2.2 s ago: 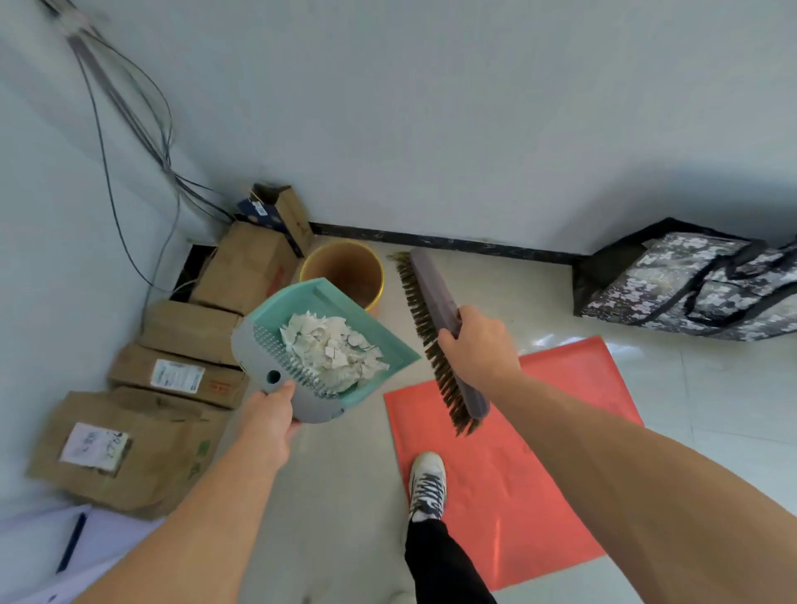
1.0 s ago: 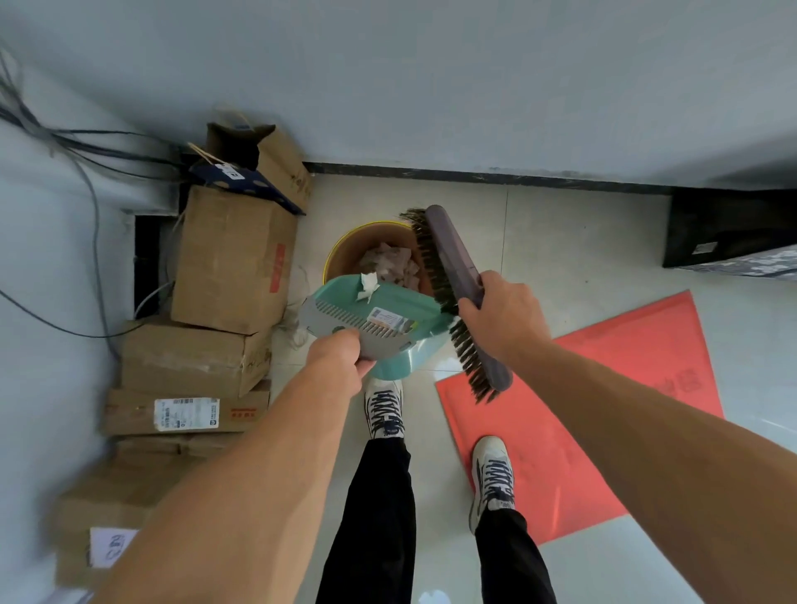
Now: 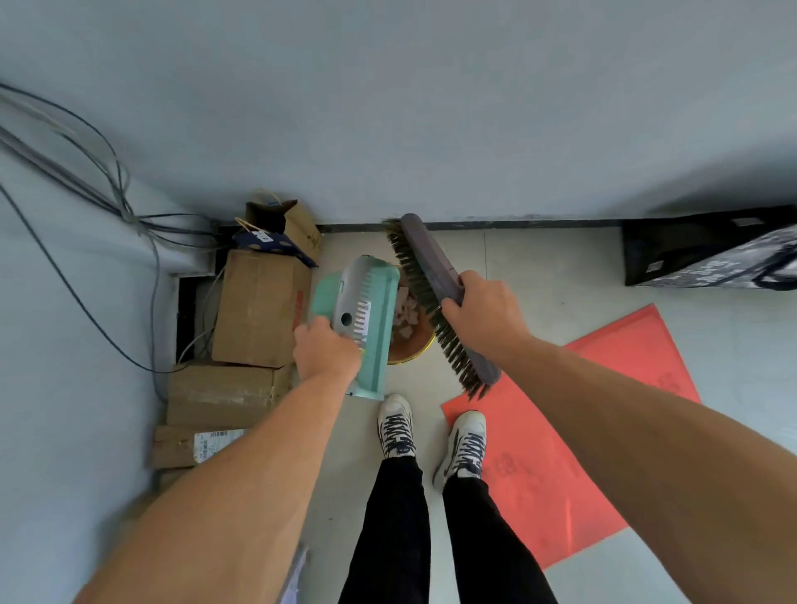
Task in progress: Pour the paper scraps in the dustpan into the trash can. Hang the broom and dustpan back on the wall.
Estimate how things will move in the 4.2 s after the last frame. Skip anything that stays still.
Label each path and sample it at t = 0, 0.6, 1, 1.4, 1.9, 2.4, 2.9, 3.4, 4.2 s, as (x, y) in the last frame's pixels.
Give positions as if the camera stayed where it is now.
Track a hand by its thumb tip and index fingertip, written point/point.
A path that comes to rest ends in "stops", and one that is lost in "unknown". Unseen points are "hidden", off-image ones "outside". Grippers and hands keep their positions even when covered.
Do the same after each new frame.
green dustpan with gray top: (356, 324) (370, 284) outside hidden hidden hidden hidden hidden hidden
purple broom head with brown bristles: (442, 305) (594, 301) hidden hidden hidden hidden hidden hidden hidden
left hand: (338, 334)/(334, 332) (304, 277)/(318, 253) unknown
right hand: (448, 294)/(461, 295) (637, 282)/(644, 282) unknown

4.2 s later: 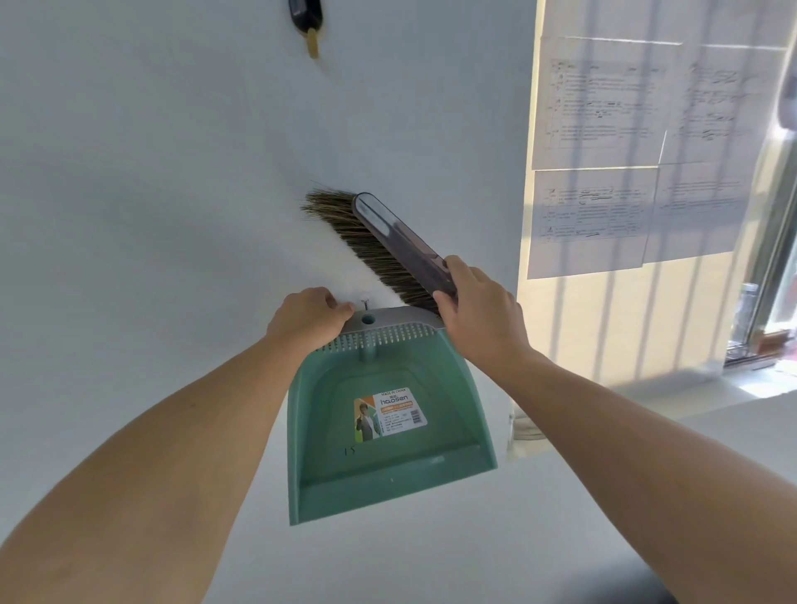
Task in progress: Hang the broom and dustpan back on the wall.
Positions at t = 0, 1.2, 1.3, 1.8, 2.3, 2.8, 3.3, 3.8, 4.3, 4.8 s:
purple broom head with brown bristles: (401, 259) (351, 251) (352, 262) (359, 273) (364, 278) (364, 281) stops
left hand: (351, 301)/(336, 312) (321, 246)/(320, 213) (317, 253)/(315, 225) (317, 267)/(307, 237) (316, 272)/(307, 239) (319, 275)/(309, 243) (313, 263)/(300, 237) (318, 264)/(293, 211) (312, 344)/(262, 257) outside
right hand: (440, 289)/(446, 270) (411, 232)/(391, 184) (414, 248)/(398, 207) (408, 287)/(403, 269) (420, 300)/(405, 268) (417, 304)/(405, 268) (418, 297)/(412, 267) (421, 299)/(423, 252) (428, 367)/(432, 293) outside

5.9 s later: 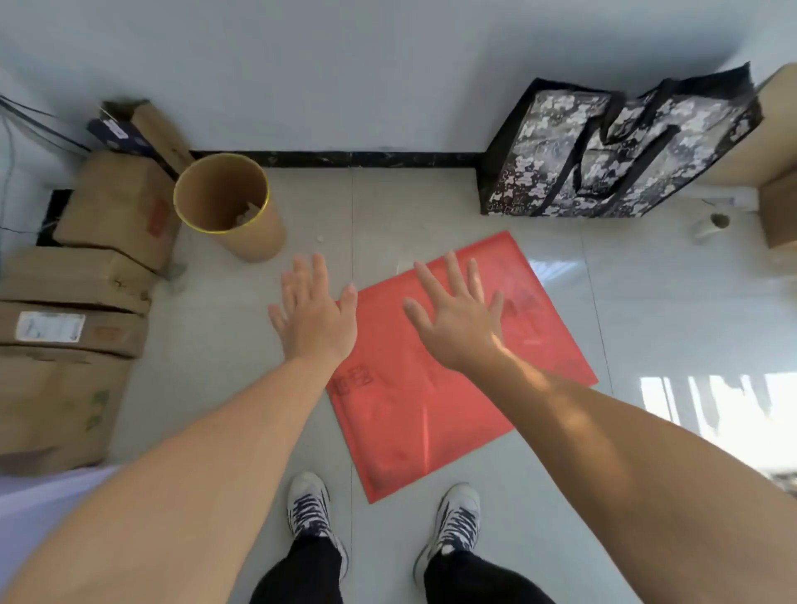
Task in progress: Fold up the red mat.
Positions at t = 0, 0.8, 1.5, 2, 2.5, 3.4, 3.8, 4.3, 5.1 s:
red mat: (446, 367) (446, 367) (452, 375) (463, 404) (461, 400) (457, 396) stops
left hand: (345, 284)/(311, 251) (351, 356)/(338, 345) (372, 359)/(360, 350) (394, 369)/(385, 352) (393, 373)/(382, 352) (374, 342)/(362, 314) (381, 345)/(363, 311) stops
right hand: (407, 297)/(418, 259) (381, 359)/(386, 342) (397, 380)/(406, 361) (396, 394)/(409, 373) (391, 395)/(403, 368) (394, 365)/(400, 341) (382, 357)/(398, 330) stops

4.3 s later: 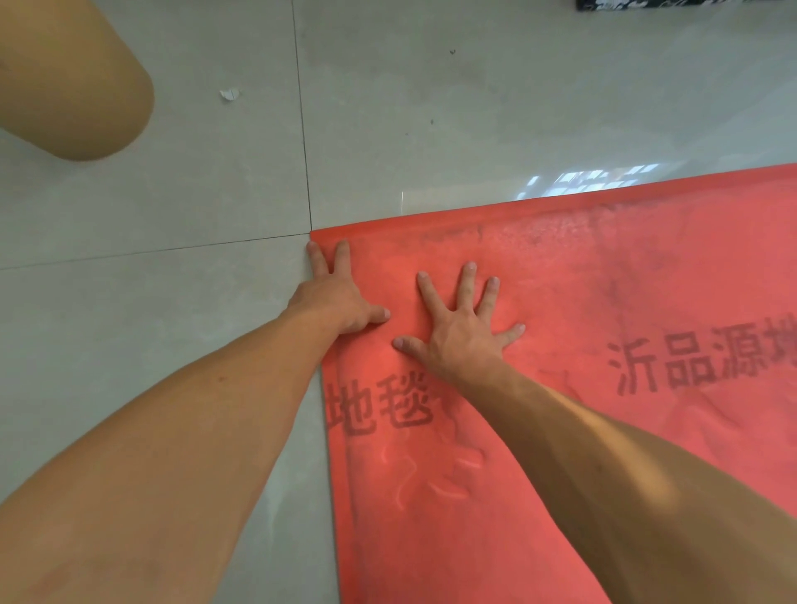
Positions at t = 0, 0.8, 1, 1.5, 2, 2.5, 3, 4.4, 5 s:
left hand: (388, 316)/(339, 239) (386, 318)/(343, 239) (385, 318)/(341, 238) (387, 319)/(344, 239) (384, 319)/(342, 240) (384, 320)/(342, 240) (367, 322)/(352, 235) (355, 328)/(342, 224) (352, 328)/(332, 233)
right hand: (393, 337)/(423, 270) (392, 338)/(424, 274) (393, 337)/(425, 273) (396, 341)/(425, 283) (399, 343)/(423, 281) (399, 342)/(425, 280) (374, 312)/(372, 233) (375, 327)/(368, 229) (371, 326)/(367, 230)

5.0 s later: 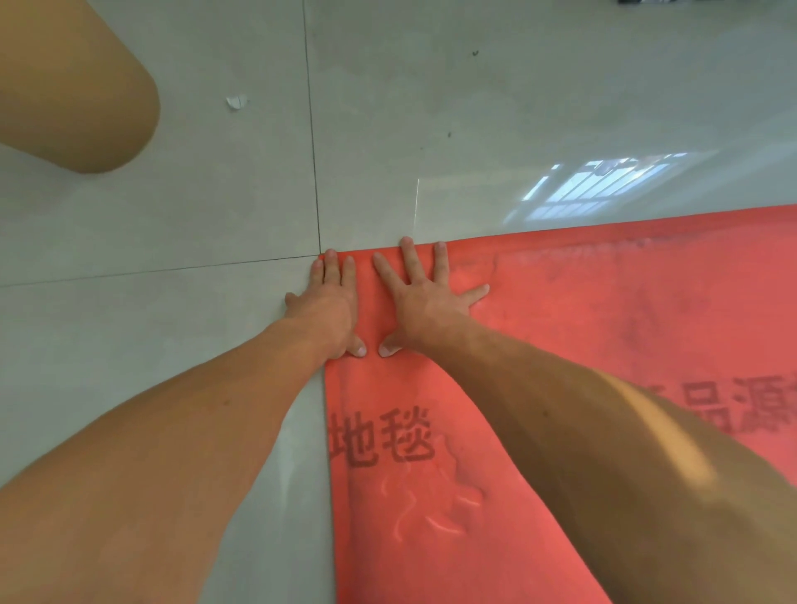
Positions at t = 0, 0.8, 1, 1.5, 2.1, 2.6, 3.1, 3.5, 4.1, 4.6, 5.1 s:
left hand: (361, 353)/(342, 254) (484, 355)/(479, 242) (517, 348)/(507, 240) (542, 341)/(529, 236) (540, 338)/(528, 233) (660, 317)/(667, 211) (659, 318)/(664, 216) (725, 318)/(746, 207) stops
right hand: (379, 354)/(378, 253) (494, 336)/(509, 244) (537, 328)/(555, 233) (546, 316)/(560, 229) (705, 294)/(736, 203) (716, 296)/(741, 206) (775, 270)/outside (766, 269)/outside (782, 270)/outside outside outside

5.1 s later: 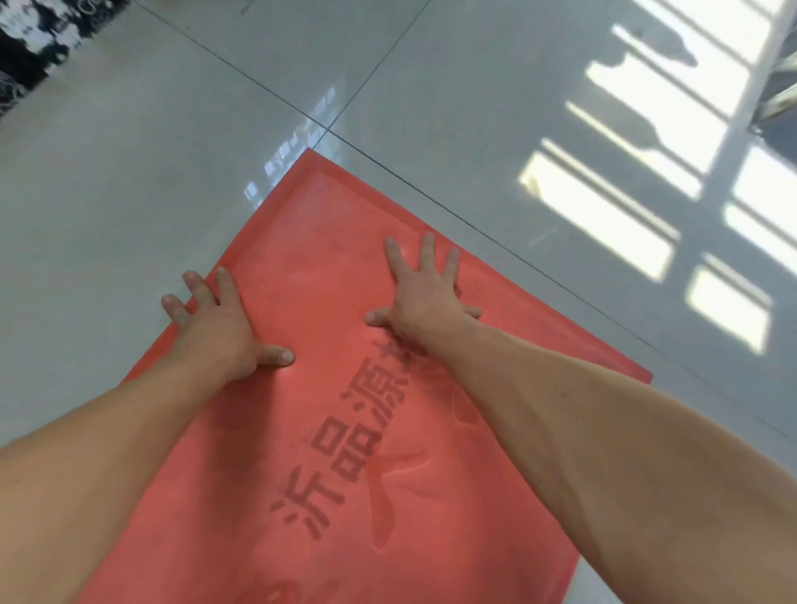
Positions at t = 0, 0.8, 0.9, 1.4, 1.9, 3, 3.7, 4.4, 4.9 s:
left hand: (293, 355)/(214, 264) (350, 398)/(324, 291) (351, 398)/(323, 292) (426, 431)/(421, 325) (415, 435)/(420, 328) (419, 432)/(420, 325) (386, 522)/(377, 430) outside outside
right hand: (366, 317)/(390, 235) (401, 333)/(413, 255) (448, 358)/(473, 279) (482, 375)/(512, 300) (522, 423)/(579, 355) (538, 404)/(611, 339) (397, 551)/(412, 439) outside outside

